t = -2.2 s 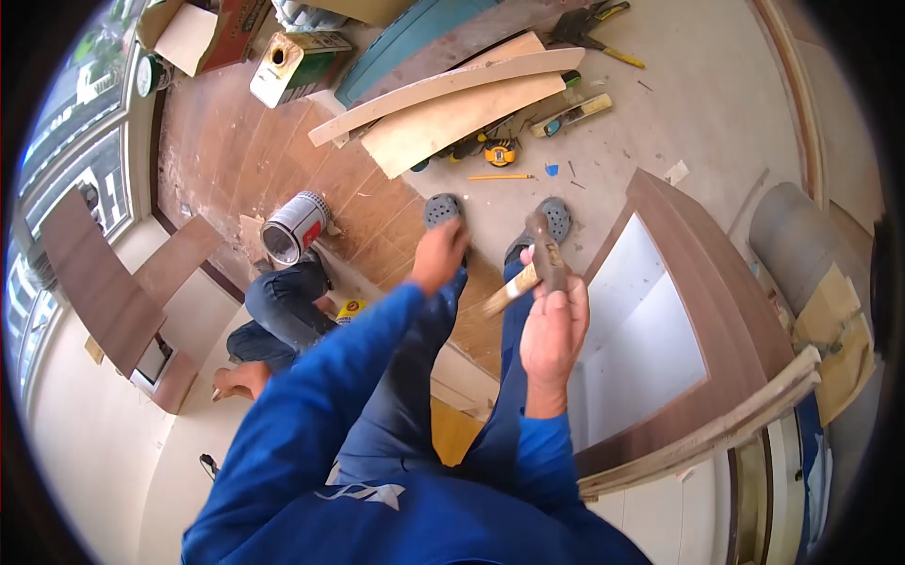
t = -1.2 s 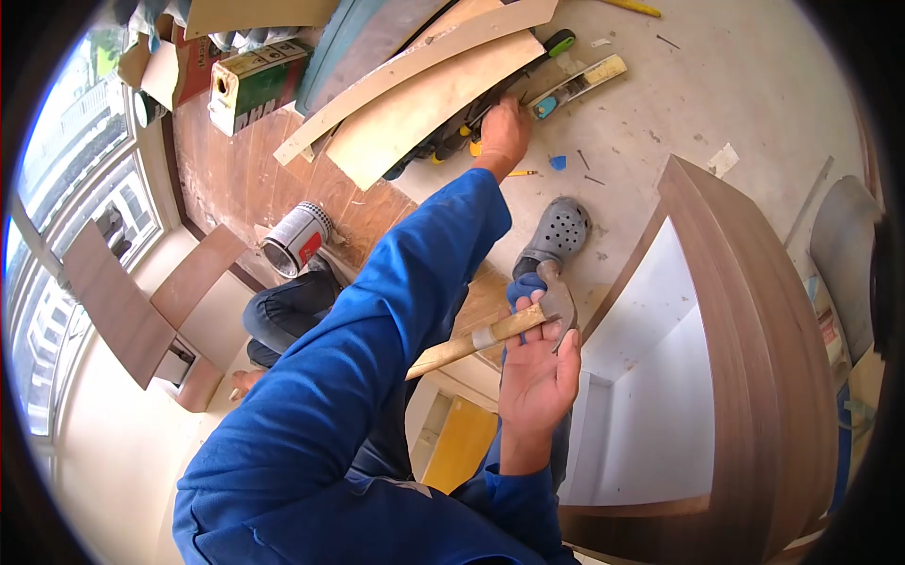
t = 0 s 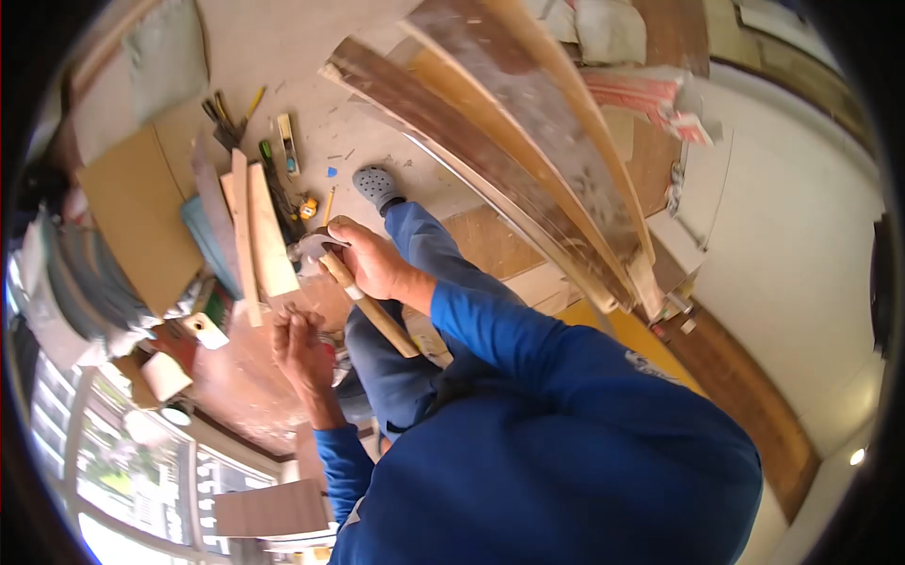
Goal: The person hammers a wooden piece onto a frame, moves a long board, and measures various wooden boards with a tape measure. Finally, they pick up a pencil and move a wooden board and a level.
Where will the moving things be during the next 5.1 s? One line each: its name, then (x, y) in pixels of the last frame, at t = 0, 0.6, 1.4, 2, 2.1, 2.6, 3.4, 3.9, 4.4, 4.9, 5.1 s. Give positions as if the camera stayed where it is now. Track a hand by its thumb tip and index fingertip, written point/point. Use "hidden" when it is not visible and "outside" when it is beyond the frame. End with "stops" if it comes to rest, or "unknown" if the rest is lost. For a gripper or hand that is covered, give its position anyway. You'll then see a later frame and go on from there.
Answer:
claw hammer with wooden handle: (348, 284) (627, 397) (620, 363) (654, 314) (649, 308) (663, 308) (636, 298) (667, 311) (672, 312) (667, 316) (635, 291)
left hand: (295, 314)/(289, 301) (549, 385)/(558, 372) (662, 270)/(658, 263) (647, 265)/(647, 263) (648, 265)/(649, 262) (645, 265)/(649, 261) (633, 270)/(652, 245) stops
right hand: (339, 216)/(318, 222) (631, 392)/(626, 371) (619, 362)/(615, 356) (653, 320)/(646, 311) (650, 314)/(642, 307) (661, 314)/(654, 310) (633, 302)/(630, 304) (667, 316)/(657, 311) (666, 317)/(659, 310) (663, 310)/(656, 307) (631, 299)/(629, 301)

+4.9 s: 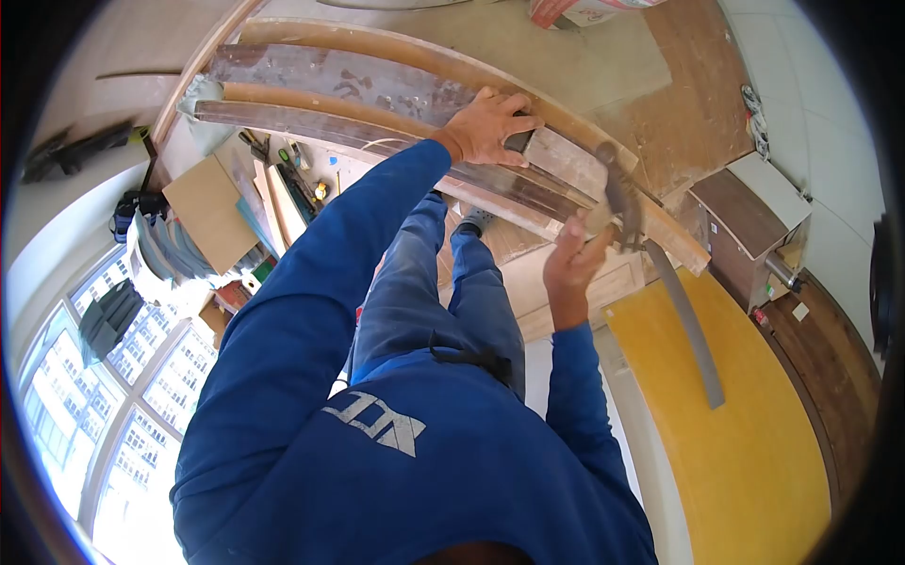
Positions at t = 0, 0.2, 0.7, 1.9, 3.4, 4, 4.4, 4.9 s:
claw hammer with wooden handle: (600, 219) (566, 196) (565, 195) (592, 266) (592, 285) (592, 282) (595, 290) (592, 279)
left hand: (522, 159)/(541, 118) (523, 159)/(541, 121) (521, 159)/(540, 120) (504, 148)/(536, 104) (565, 111)/(570, 103) (605, 107)/(614, 104) (591, 117)/(595, 111) (607, 156)/(610, 150)
right hand: (570, 205)/(573, 205) (556, 208)/(563, 214) (551, 205)/(564, 205) (583, 262)/(578, 269) (590, 279)/(576, 288) (585, 281)/(572, 284) (589, 289)/(575, 291) (590, 276)/(576, 275)

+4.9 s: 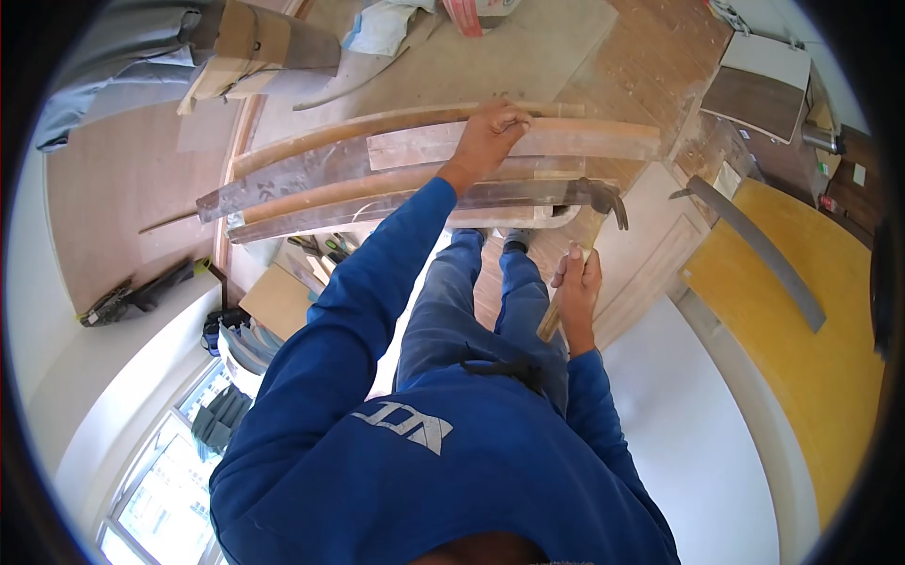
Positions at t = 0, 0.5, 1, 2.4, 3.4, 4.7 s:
claw hammer with wooden handle: (583, 247) (571, 188) (569, 171) (567, 171) (580, 210) (587, 172)
left hand: (526, 125)/(529, 117) (526, 127)/(528, 120) (527, 125)/(528, 118) (496, 96)/(487, 98) stops
right hand: (577, 246)/(567, 250) (559, 196)/(552, 198) (556, 183)/(556, 183) (553, 179)/(558, 177) (597, 217)/(599, 197) (570, 178)/(571, 178)

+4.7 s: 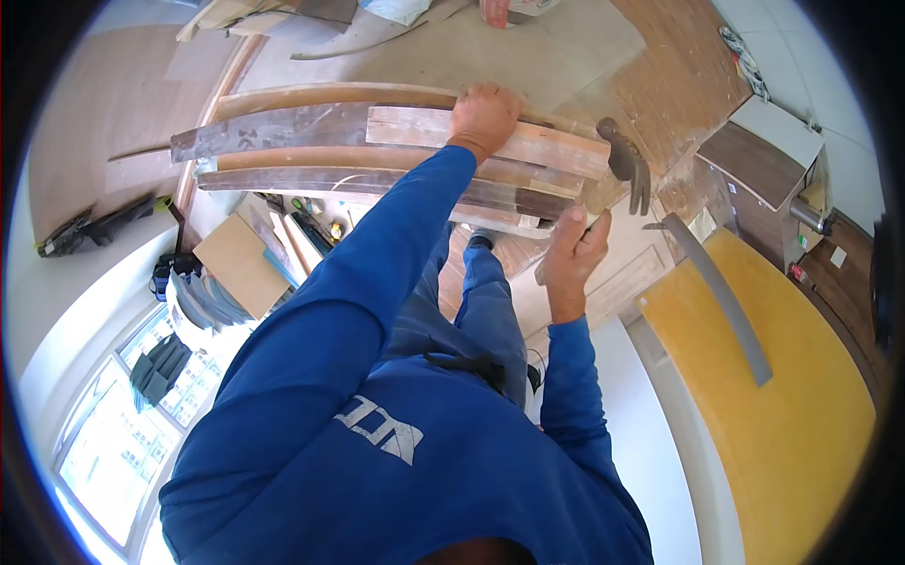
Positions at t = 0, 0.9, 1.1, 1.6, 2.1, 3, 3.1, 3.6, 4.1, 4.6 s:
claw hammer with wooden handle: (594, 201) (588, 211) (556, 177) (575, 177) (565, 188) (570, 323) (556, 318) (421, 295) (334, 293) (343, 249)
left hand: (518, 96)/(505, 100) (517, 98)/(505, 98) (517, 99)/(504, 101) (517, 96)/(504, 97) (518, 97)/(503, 98) (422, 157)/(430, 119) (424, 201)/(426, 166) (362, 331)/(360, 326) (332, 305)/(334, 303) (315, 226)/(319, 226)
right hand: (577, 203)/(575, 201) (572, 201)/(573, 194) (541, 187)/(552, 187) (558, 186)/(563, 187) (548, 187)/(559, 186) (561, 328)/(566, 325) (549, 324)/(554, 323) (440, 315)/(449, 299) (320, 283)/(328, 290) (341, 248)/(346, 254)

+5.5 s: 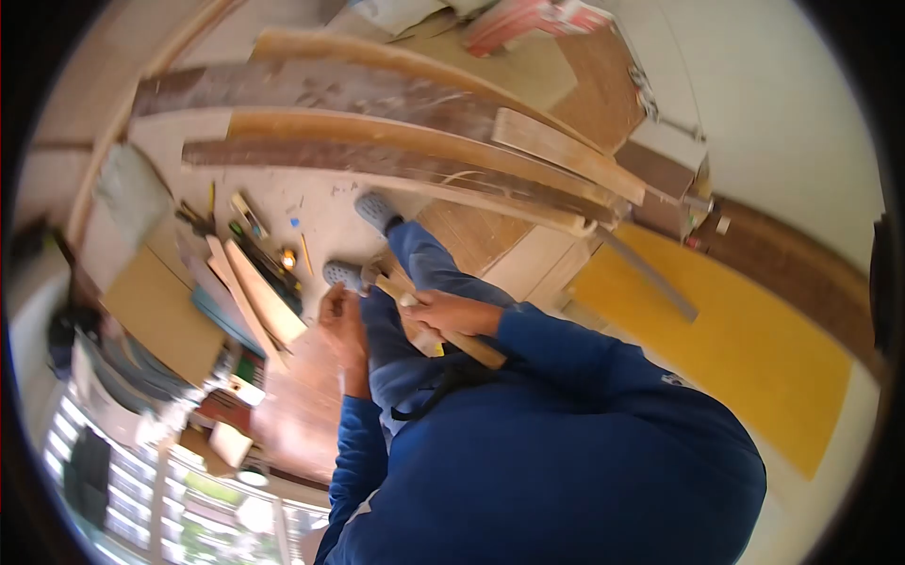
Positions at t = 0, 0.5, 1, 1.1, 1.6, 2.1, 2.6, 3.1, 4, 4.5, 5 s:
claw hammer with wooden handle: (419, 307) (583, 304) (606, 283) (620, 268) (638, 221) (620, 221) (618, 220) (605, 212) (608, 215) (617, 221) (611, 268)
left hand: (348, 289)/(342, 281) (605, 202)/(601, 196) (608, 176)/(606, 175) (608, 177)/(606, 176) (602, 183)/(608, 182) (598, 183)/(606, 181) (596, 145)/(587, 137) (594, 140)/(582, 137) (589, 143)/(577, 140) (591, 142)/(579, 138) (602, 148)/(601, 136)
right hand: (403, 306)/(411, 313) (580, 302)/(575, 310) (605, 280)/(597, 285) (619, 265)/(610, 268) (634, 230)/(629, 226) (620, 229)/(614, 232) (621, 235)/(618, 229) (604, 218)/(601, 217) (604, 226)/(606, 219) (609, 222)/(610, 216) (606, 273)/(597, 270)

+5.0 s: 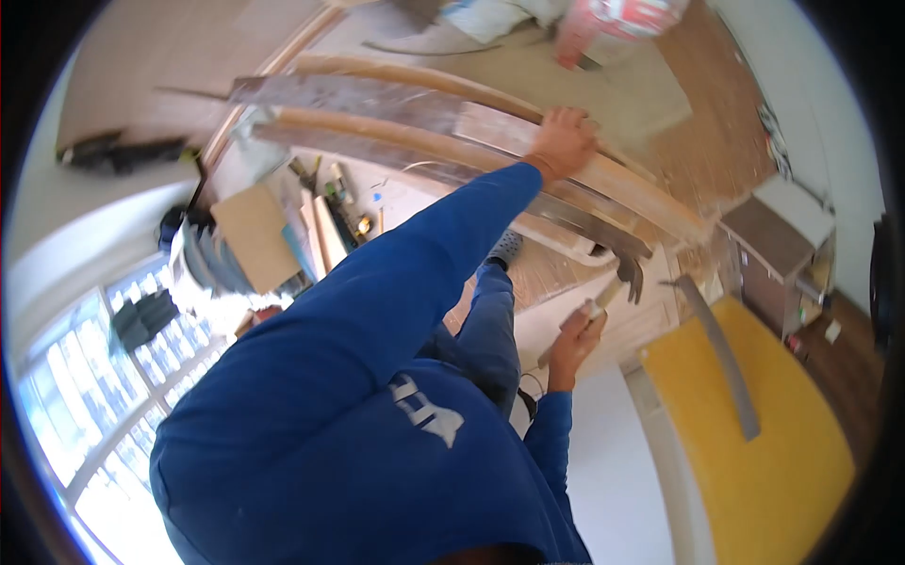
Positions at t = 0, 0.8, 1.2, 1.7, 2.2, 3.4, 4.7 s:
claw hammer with wooden handle: (600, 301) (512, 194) (481, 195) (313, 260) (316, 293) (334, 294) (394, 243)
short pale wooden piece: (594, 168) (594, 168) (594, 168) (592, 153) (566, 125) (557, 115) hidden
long dark dusty board: (428, 112) (428, 112) (428, 112) (425, 101) (441, 90) (442, 87) hidden
left hand: (596, 137)/(597, 123) outside (366, 270)/(376, 248) (310, 233)/(314, 239) (300, 266)/(306, 273) (322, 266)/(327, 271) (352, 222)/(350, 222)
right hand: (584, 303)/(583, 299) (499, 198)/(509, 201) (475, 187)/(475, 199) (453, 151)/(475, 106) (480, 129)/(498, 95) (477, 133)/(469, 97) (390, 246)/(393, 251)

